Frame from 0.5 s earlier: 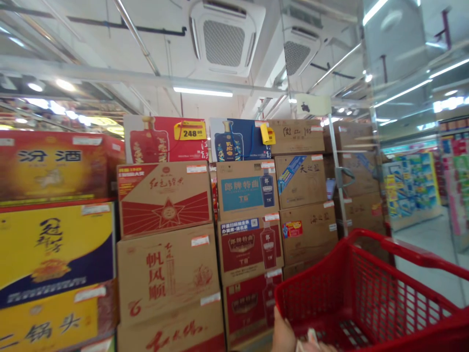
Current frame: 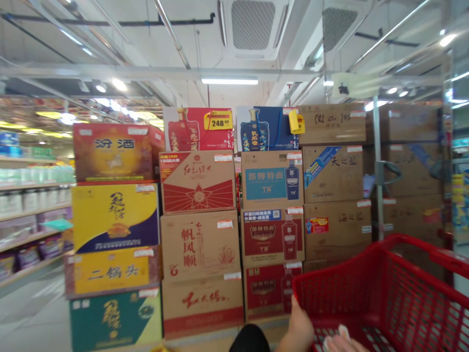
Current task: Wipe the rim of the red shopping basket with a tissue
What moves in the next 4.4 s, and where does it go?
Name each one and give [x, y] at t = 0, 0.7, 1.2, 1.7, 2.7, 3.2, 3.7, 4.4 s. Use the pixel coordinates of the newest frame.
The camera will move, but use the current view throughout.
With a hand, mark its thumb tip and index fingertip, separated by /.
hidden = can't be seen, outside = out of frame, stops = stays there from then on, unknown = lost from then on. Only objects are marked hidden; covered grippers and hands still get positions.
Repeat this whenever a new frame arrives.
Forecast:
red plastic shopping basket cart: [381, 298] [408, 335] [393, 329] [399, 331] [393, 327] [381, 321] [376, 320] [377, 318]
crumpled white tissue: hidden [346, 330] [334, 331] [360, 327] [322, 334] [347, 327] [334, 329] [341, 329]
left hand: [312, 298]/[312, 297] [305, 308]/[301, 291] [305, 306]/[301, 292] stops

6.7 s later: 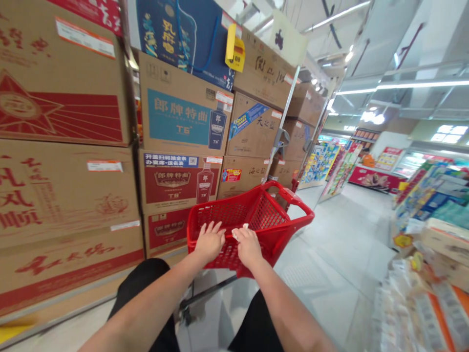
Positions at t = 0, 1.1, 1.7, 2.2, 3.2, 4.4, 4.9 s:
red plastic shopping basket cart: [245, 228] [251, 232] [250, 231] [256, 235] [275, 240] [264, 234] [259, 235]
crumpled white tissue: [240, 230] [249, 230] [244, 233] [247, 237] [249, 240] [252, 237] [246, 236]
left hand: [223, 236]/[224, 232] [222, 242]/[225, 239] [224, 244]/[226, 240] [228, 249]/[231, 242] [244, 253]/[246, 243] [234, 255]/[239, 245] [231, 258]/[236, 245]
right hand: [242, 242]/[233, 232] [244, 238]/[242, 236] [242, 243]/[238, 236] [249, 240]/[248, 239] [250, 250]/[246, 237] [251, 241]/[249, 241] [244, 244]/[241, 245]

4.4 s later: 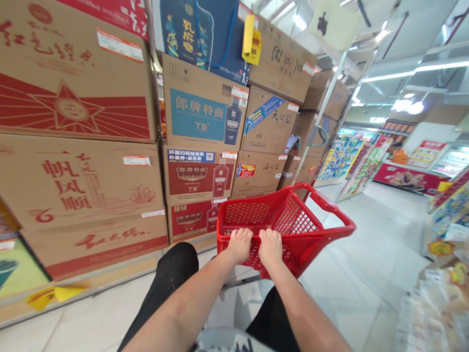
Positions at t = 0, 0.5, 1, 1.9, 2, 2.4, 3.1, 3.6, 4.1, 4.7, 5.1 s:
red plastic shopping basket cart: [277, 229] [272, 229] [269, 227] [274, 229] [275, 230] [277, 232] [287, 238] [289, 239] [290, 237] stops
crumpled white tissue: [265, 231] [259, 229] [253, 228] [251, 237] [251, 238] [255, 238] [263, 239] [264, 245] [270, 245] [269, 241] [269, 241]
left hand: [247, 246]/[252, 237] [244, 248]/[249, 237] [238, 246]/[243, 237] [245, 248]/[249, 239] [246, 250]/[250, 240] [247, 256]/[251, 243] [254, 260]/[258, 246] [259, 260]/[264, 248] [258, 261]/[266, 240] [257, 258]/[262, 246] [260, 258]/[263, 247]
right hand: [264, 235]/[261, 234] [257, 236]/[254, 237] [249, 234]/[247, 236] [253, 238]/[251, 237] [254, 237]/[253, 239] [256, 244]/[253, 244] [265, 243]/[261, 243] [270, 249]/[266, 239] [275, 248]/[269, 246] [275, 245]/[270, 233] [269, 248]/[265, 234]

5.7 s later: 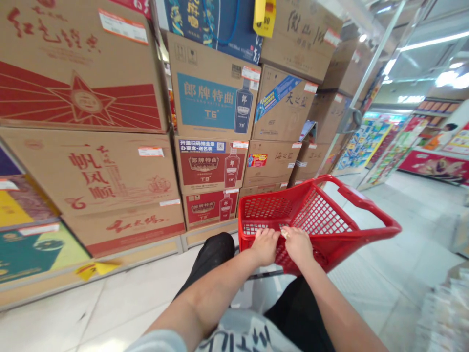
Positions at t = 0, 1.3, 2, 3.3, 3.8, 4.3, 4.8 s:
crumpled white tissue: [284, 232] [282, 232] [293, 230] [289, 225] [288, 233] [302, 221] [290, 231]
right hand: [288, 239]/[282, 231] [289, 236]/[283, 230] [294, 234]/[287, 233] [289, 223]/[292, 231] [293, 241]/[284, 232] [302, 229]/[301, 220] [291, 228]/[293, 232]

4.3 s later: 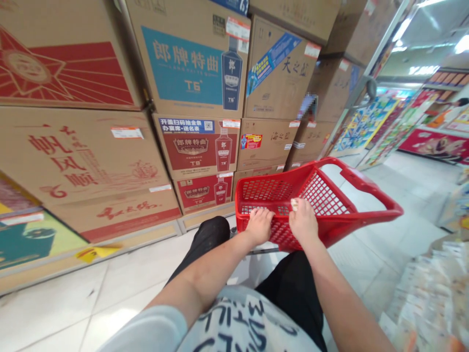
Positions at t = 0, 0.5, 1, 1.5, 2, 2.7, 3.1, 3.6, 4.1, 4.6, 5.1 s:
red plastic shopping basket cart: [305, 205] [304, 206] [305, 205] [298, 200] [292, 197] [297, 198] [299, 200] [303, 199] [305, 199] [302, 200] [300, 201]
crumpled white tissue: [295, 203] [283, 213] [280, 211] [275, 213] [272, 207] [276, 206] [277, 213] [271, 214] [276, 213] [272, 210] [270, 210]
left hand: [269, 226]/[274, 216] [269, 227]/[274, 217] [267, 225]/[273, 217] [268, 218]/[268, 214] [266, 214]/[266, 212] stops
right hand: [294, 211]/[294, 202] [284, 210]/[286, 214] [281, 209]/[283, 212] [274, 206]/[279, 213] [269, 205]/[276, 212] [274, 214]/[272, 209] [281, 214]/[281, 207] [274, 210]/[275, 210] [278, 211]/[278, 209] [276, 210]/[277, 206] [271, 214]/[270, 205]

